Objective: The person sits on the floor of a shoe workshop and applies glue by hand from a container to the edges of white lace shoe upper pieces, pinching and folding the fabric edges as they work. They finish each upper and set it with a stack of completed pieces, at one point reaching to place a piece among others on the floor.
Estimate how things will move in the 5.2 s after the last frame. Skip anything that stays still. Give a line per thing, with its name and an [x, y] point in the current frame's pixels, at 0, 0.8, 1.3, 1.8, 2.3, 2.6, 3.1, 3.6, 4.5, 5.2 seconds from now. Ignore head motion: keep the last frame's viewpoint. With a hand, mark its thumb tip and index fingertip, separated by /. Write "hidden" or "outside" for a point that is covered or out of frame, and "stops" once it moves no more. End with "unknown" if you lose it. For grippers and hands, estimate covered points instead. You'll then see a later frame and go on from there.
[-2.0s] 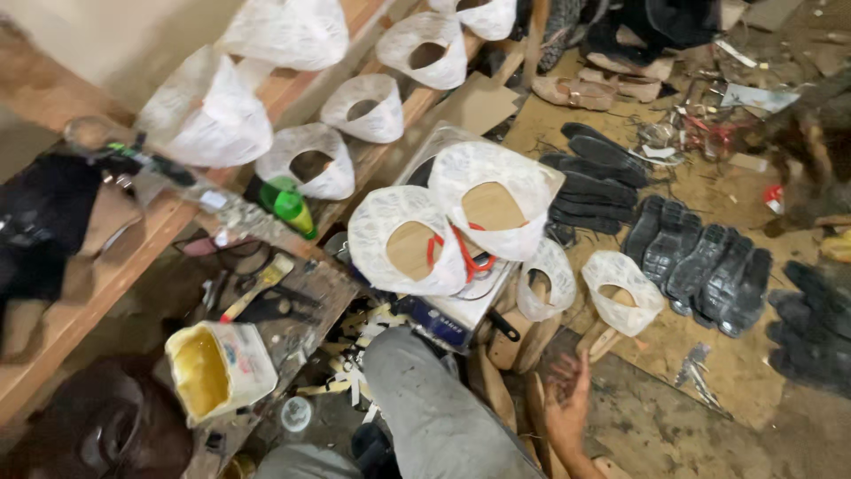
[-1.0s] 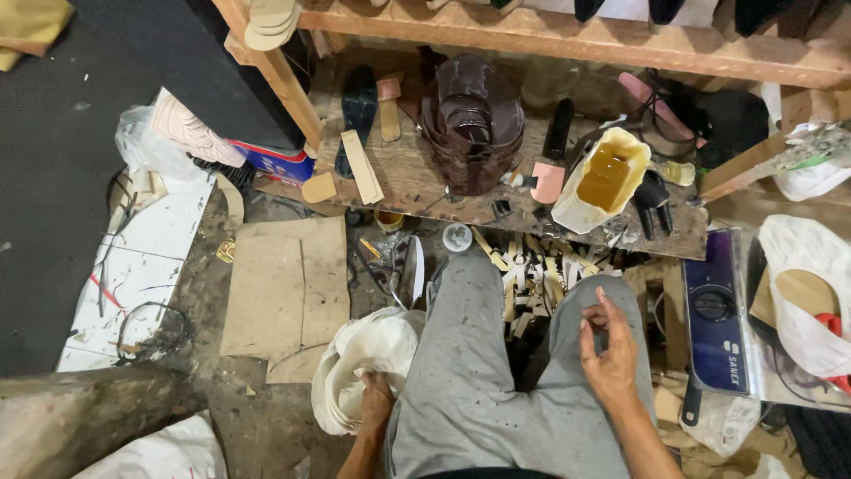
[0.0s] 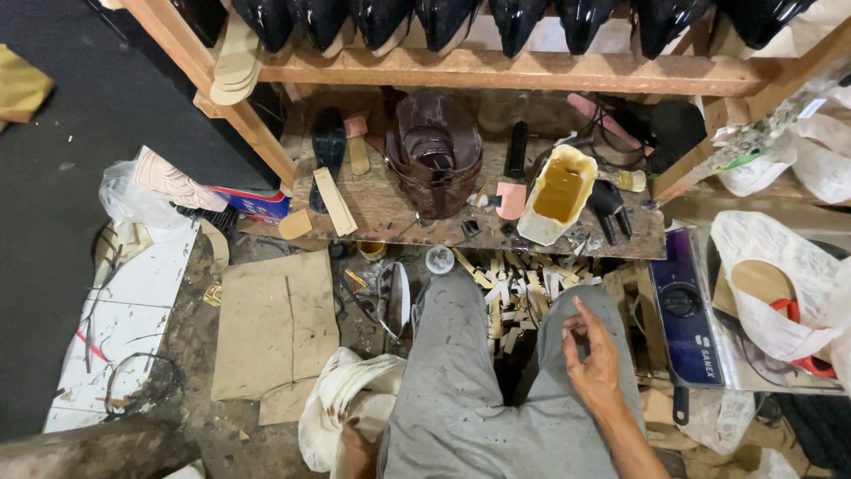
white lace shoe upper with tan heel strip: hidden hidden hidden hidden [365, 415] [359, 329] [462, 290] [447, 275] [479, 283] [480, 289]
stack of white lace shoe uppers: [348, 403] [352, 403] [346, 406] [335, 390] [334, 378] [347, 413] stops
left hand: [384, 411]/[357, 401] [348, 388]/[317, 366] [379, 423]/[363, 413] [344, 418]/[326, 404] [342, 406]/[338, 402] [314, 355]/[305, 360] [507, 370]/[517, 327] [472, 311]/[471, 296] [480, 308]/[487, 303] [476, 305]/[477, 283]
right hand: [567, 335]/[578, 300] [571, 334]/[578, 303] [570, 326]/[578, 296] [550, 311]/[557, 282] [560, 312]/[566, 282] [517, 323]/[545, 272] [524, 270]/[559, 212] [539, 202]/[568, 206] [569, 332]/[521, 283] [554, 291]/[536, 287]

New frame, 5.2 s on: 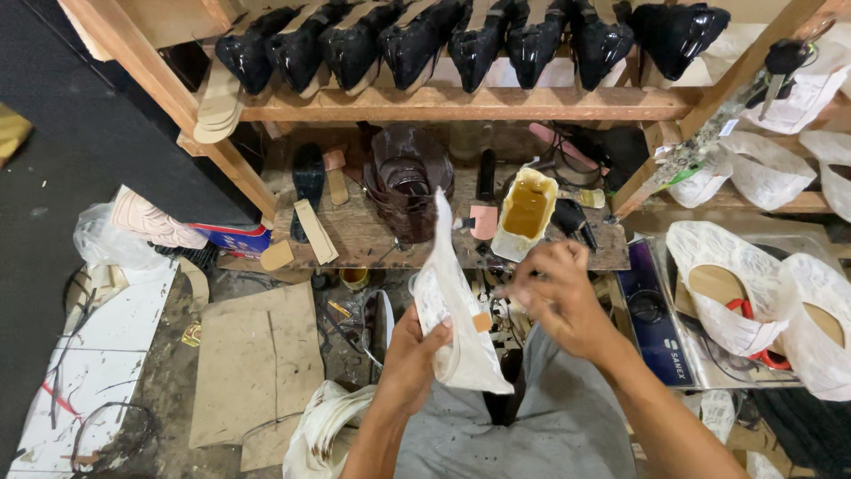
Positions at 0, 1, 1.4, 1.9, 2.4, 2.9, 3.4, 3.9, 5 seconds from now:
white lace shoe upper with tan heel strip: [455, 303] [442, 326] [427, 334] [443, 323] [438, 355] [446, 355] [447, 363] [447, 369] [425, 375]
left hand: [451, 319]/[452, 297] [453, 324]/[451, 309] [454, 318]/[456, 308] [440, 313]/[439, 303] [441, 310]/[445, 304] [428, 319]/[431, 304] [426, 302]/[439, 294] [417, 305]/[419, 292] [452, 344]/[460, 332]
right hand: [522, 297]/[506, 295] [526, 308]/[477, 293] [515, 330]/[474, 304] [494, 344]/[470, 308] [496, 342]/[466, 307] [509, 228]/[525, 209] [537, 279]/[502, 285] [552, 344]/[491, 331] [513, 244]/[516, 224]

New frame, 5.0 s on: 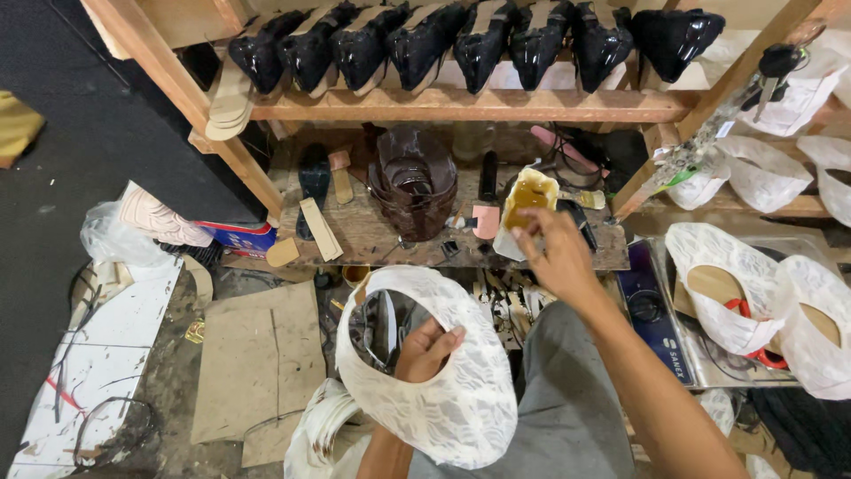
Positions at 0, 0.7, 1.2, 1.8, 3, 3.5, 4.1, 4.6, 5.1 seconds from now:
white lace shoe upper with tan heel strip: [428, 366] [429, 353] [433, 359] [418, 358] [408, 365] [439, 373] [416, 369] [394, 369] [411, 367]
left hand: [455, 336]/[462, 324] [459, 318]/[467, 305] [463, 318]/[472, 301] [449, 312]/[458, 300] [440, 339]/[449, 329] [470, 344]/[481, 333] [445, 331]/[456, 324] [426, 324]/[438, 312] [452, 340]/[463, 327]
right hand: [515, 239]/[518, 219] [542, 283]/[480, 281] [549, 308]/[490, 285] [542, 333]/[483, 303] [534, 254]/[514, 260] [579, 296]/[489, 306] [584, 314]/[500, 310] [581, 327]/[506, 311] [510, 222]/[523, 209]

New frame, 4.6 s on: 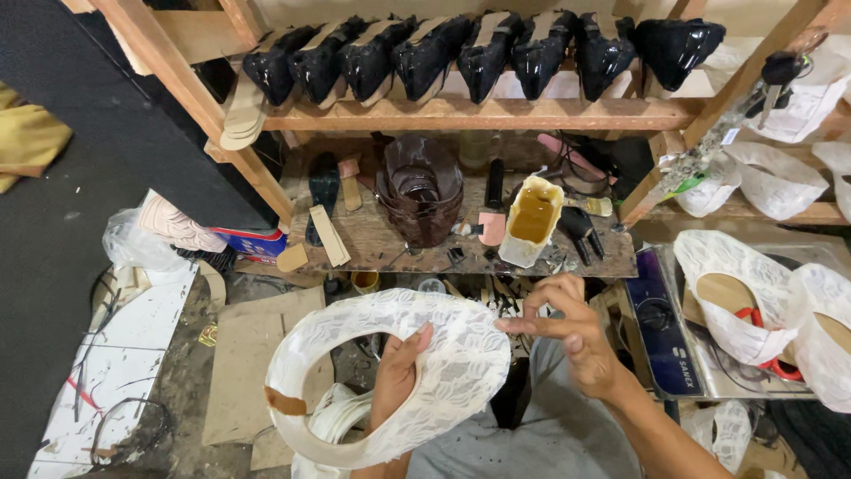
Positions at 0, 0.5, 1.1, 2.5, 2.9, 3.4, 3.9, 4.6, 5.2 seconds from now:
white lace shoe upper with tan heel strip: [391, 375] [408, 374] [400, 364] [390, 365] [406, 364] [404, 356] [440, 354] [438, 358] [408, 352]
left hand: [423, 331]/[436, 319] [449, 347]/[461, 335] [443, 341]/[455, 322] [426, 336]/[430, 311] [452, 358]/[456, 337] [448, 335]/[459, 324] [476, 335]/[470, 377] [464, 331]/[452, 378] [461, 336]/[458, 321]
right hand: [571, 335]/[500, 319] [509, 230]/[523, 217] [561, 275]/[482, 281] [531, 353]/[482, 334] [496, 237]/[523, 226] [529, 251]/[545, 250] [569, 317]/[497, 296] [555, 349]/[498, 316] [550, 344]/[499, 305]

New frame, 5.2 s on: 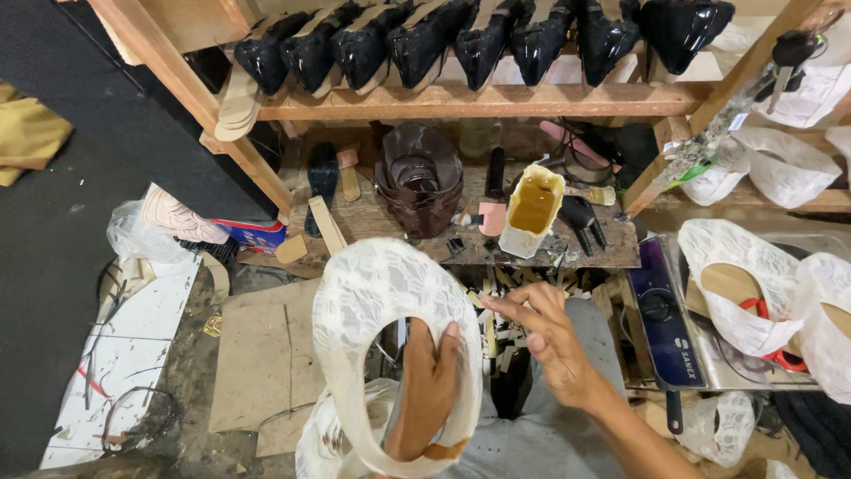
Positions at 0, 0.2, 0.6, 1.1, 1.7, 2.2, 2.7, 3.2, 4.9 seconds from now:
white lace shoe upper with tan heel strip: [398, 346] [408, 346] [411, 353] [432, 352] [423, 328] [420, 323] [434, 330] [437, 330] outside
left hand: [452, 330]/[449, 315] [459, 331]/[446, 344] [458, 333]/[441, 354] [445, 335]/[435, 334] [428, 331]/[425, 316] [427, 343]/[418, 306] [449, 332]/[440, 305] [438, 330]/[433, 313] unknown
right hand: [539, 339]/[490, 299] [529, 346]/[481, 300] [525, 348]/[481, 308] [515, 373]/[474, 334] [519, 331]/[495, 305] [505, 224]/[529, 227] [538, 325]/[480, 309] [533, 370]/[483, 347] outside

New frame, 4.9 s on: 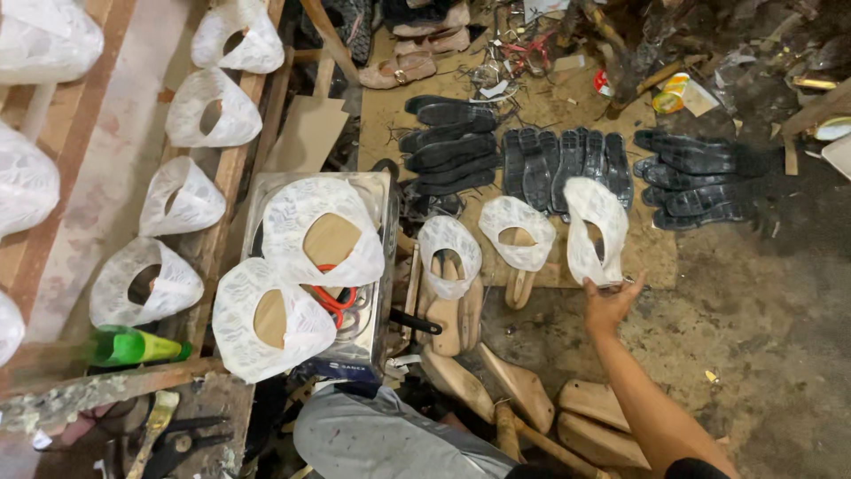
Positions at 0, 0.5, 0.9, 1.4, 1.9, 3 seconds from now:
white lace shoe upper with tan heel strip: [596, 232] [595, 255] [595, 255] [595, 255] hidden hidden
right hand: [582, 272]/[653, 255] [592, 277]/[652, 279] [509, 345]/[545, 305] outside outside outside

